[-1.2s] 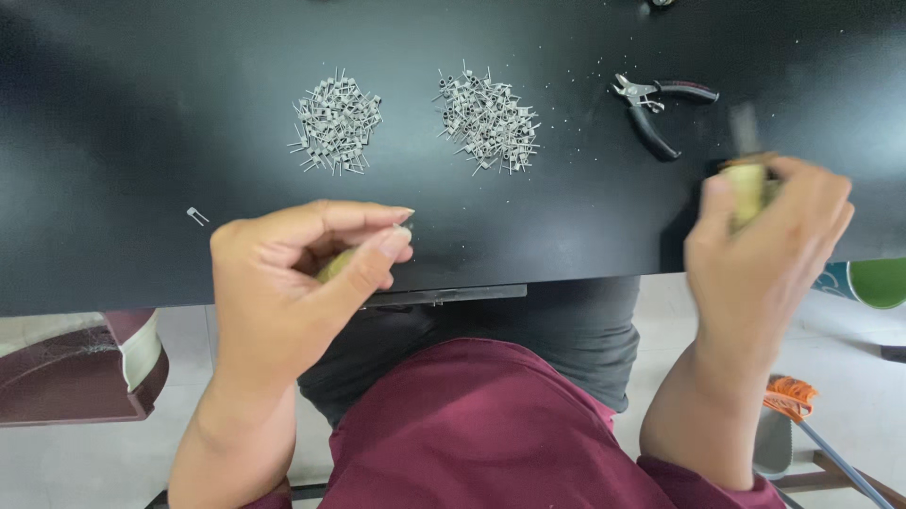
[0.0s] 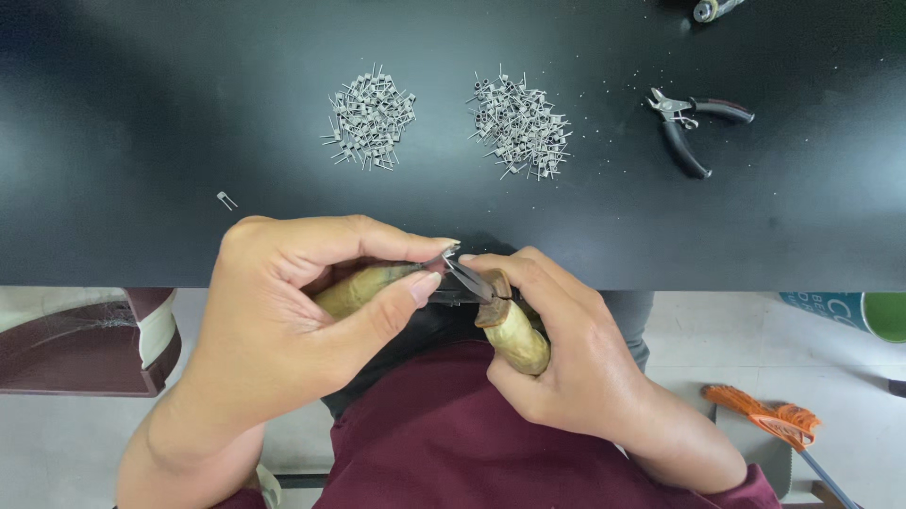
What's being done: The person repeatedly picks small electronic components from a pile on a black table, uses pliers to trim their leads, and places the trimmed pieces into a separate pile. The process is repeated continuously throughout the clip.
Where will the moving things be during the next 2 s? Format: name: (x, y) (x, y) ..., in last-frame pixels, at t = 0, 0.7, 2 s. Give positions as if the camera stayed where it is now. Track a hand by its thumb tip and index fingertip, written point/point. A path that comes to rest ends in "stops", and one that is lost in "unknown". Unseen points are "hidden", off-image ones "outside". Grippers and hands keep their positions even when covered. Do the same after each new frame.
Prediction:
yellow-handled pliers with rusty jaws: (503, 318) (498, 323) (521, 370)
left hand: (434, 277)/(448, 263) (416, 260)/(444, 254) (387, 364)/(399, 361)
right hand: (512, 346)/(464, 266) (503, 351)/(454, 303) (530, 356)/(502, 302)

